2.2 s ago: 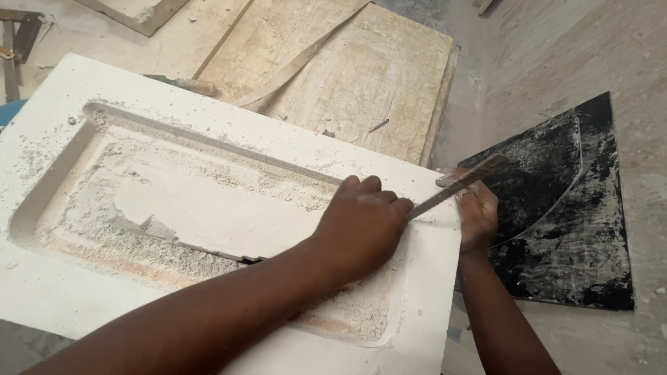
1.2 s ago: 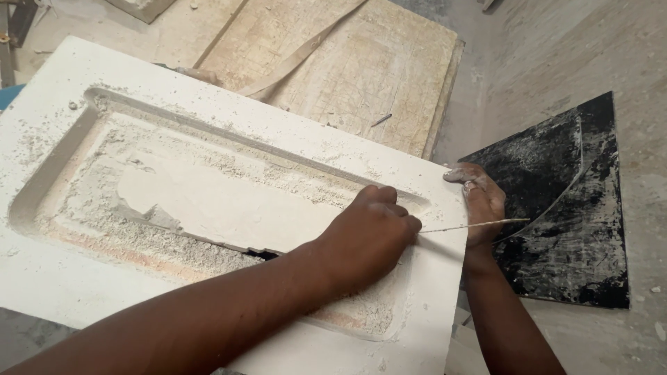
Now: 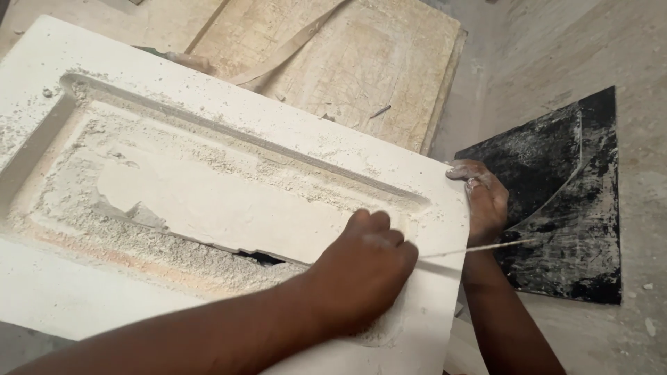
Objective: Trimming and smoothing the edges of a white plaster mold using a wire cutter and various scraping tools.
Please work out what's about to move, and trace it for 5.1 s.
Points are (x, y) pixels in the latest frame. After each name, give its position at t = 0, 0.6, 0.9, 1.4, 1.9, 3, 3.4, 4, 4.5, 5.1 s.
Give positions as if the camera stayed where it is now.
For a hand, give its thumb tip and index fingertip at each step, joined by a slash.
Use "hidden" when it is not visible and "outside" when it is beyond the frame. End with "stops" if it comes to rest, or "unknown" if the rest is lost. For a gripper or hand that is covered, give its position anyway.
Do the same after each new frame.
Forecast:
long flat metal scraper blade: (450, 253) (434, 214) (442, 245) (436, 225) (439, 306) outside (462, 370) (437, 365) (463, 353) outside
left hand: (394, 272)/(394, 269) (389, 244)/(394, 243) (389, 267)/(395, 267) (408, 237)/(403, 235) (387, 303)/(385, 300) (366, 353)/(359, 351) (390, 343)/(390, 330) (377, 320)/(397, 326) (401, 342)/(397, 335) (364, 350)/(354, 349)
right hand: (472, 184)/(454, 176) (472, 187)/(451, 181) (472, 188)/(451, 182) (471, 186)/(454, 183) (471, 186)/(452, 181) (477, 197)/(468, 181) (485, 202)/(482, 186) (479, 197)/(475, 182) stops

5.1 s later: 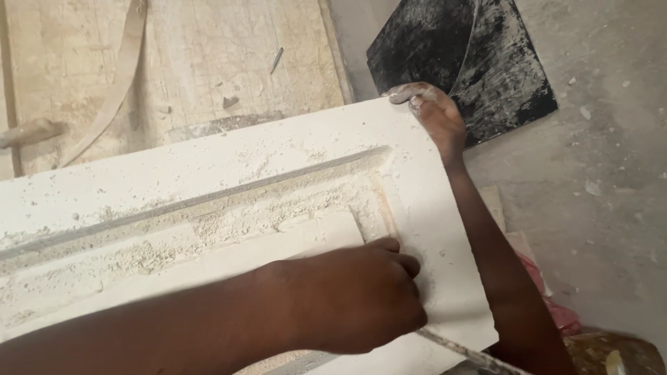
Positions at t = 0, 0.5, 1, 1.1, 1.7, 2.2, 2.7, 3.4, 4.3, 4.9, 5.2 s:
long flat metal scraper blade: (453, 347) (475, 315) (376, 345) (357, 350) outside (398, 362) outside (398, 200) outside outside outside
left hand: (389, 324)/(379, 327) (415, 310)/(403, 301) (343, 334)/(330, 330) (326, 362)/(307, 352) outside (347, 339)/(343, 340) outside (375, 273)/(355, 284) outside outside outside
right hand: (418, 101)/(406, 91) (427, 99)/(422, 86) (429, 90)/(413, 85) (429, 89)/(413, 85) (425, 94)/(408, 87) (418, 86)/(403, 78) (414, 93)/(399, 84) (411, 148)/(387, 189) outside outside outside

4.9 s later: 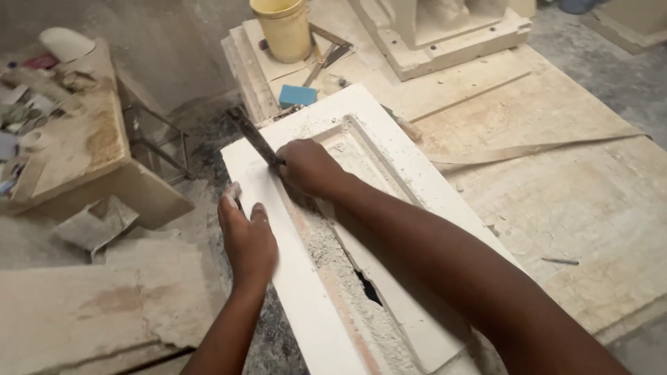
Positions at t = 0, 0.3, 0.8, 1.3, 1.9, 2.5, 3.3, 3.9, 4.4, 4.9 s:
long flat metal scraper blade: (260, 144) (259, 141) (262, 183) (278, 230) (268, 181) (298, 257) (273, 175) (284, 213) (312, 265) (298, 248)
left hand: (258, 204)/(235, 183) (256, 206)/(238, 189) (253, 213)/(237, 191) (248, 216)/(233, 194) (255, 212)/(245, 195) (253, 216)/(246, 197) (259, 214)/(249, 197) (258, 214)/(250, 197) (259, 213)/(252, 196) (258, 209)/(252, 194)
right hand: (280, 169)/(281, 170) (281, 174)/(287, 186) (292, 211)/(298, 209) (313, 257)/(317, 256) (297, 209)/(300, 210) (327, 275)/(324, 277) (298, 207)/(299, 204) (311, 232)/(315, 235) (343, 276)/(340, 283) (330, 259)/(336, 271)

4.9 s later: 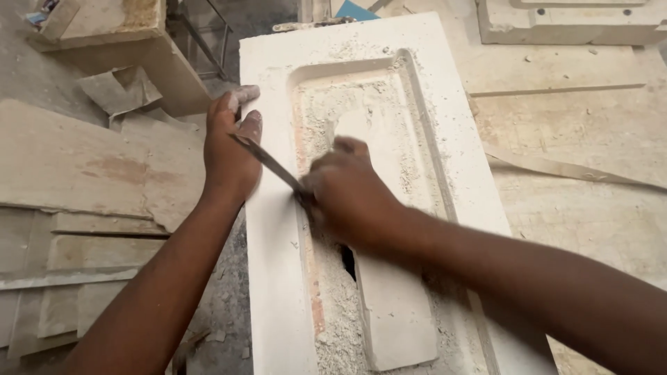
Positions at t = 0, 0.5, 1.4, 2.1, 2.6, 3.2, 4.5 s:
long flat metal scraper blade: (277, 170) (282, 103) (293, 94) (277, 219) (266, 108) (281, 216) (278, 238)
right hand: (307, 196)/(309, 211) (306, 161)/(318, 171) (301, 143)/(305, 146) (306, 236)/(299, 245) (306, 156)/(303, 167) (307, 227)/(300, 231) (316, 240)/(313, 253)

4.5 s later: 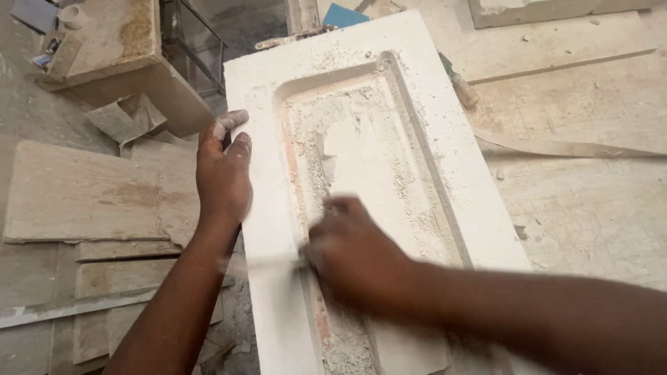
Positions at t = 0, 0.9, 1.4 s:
long flat metal scraper blade: (273, 260) (260, 109) (275, 109)
left hand: (244, 136)/(244, 117) (240, 136)/(241, 115) (231, 133)/(234, 115)
right hand: (312, 258)/(310, 272) (298, 157)/(303, 155) (305, 155)/(300, 158)

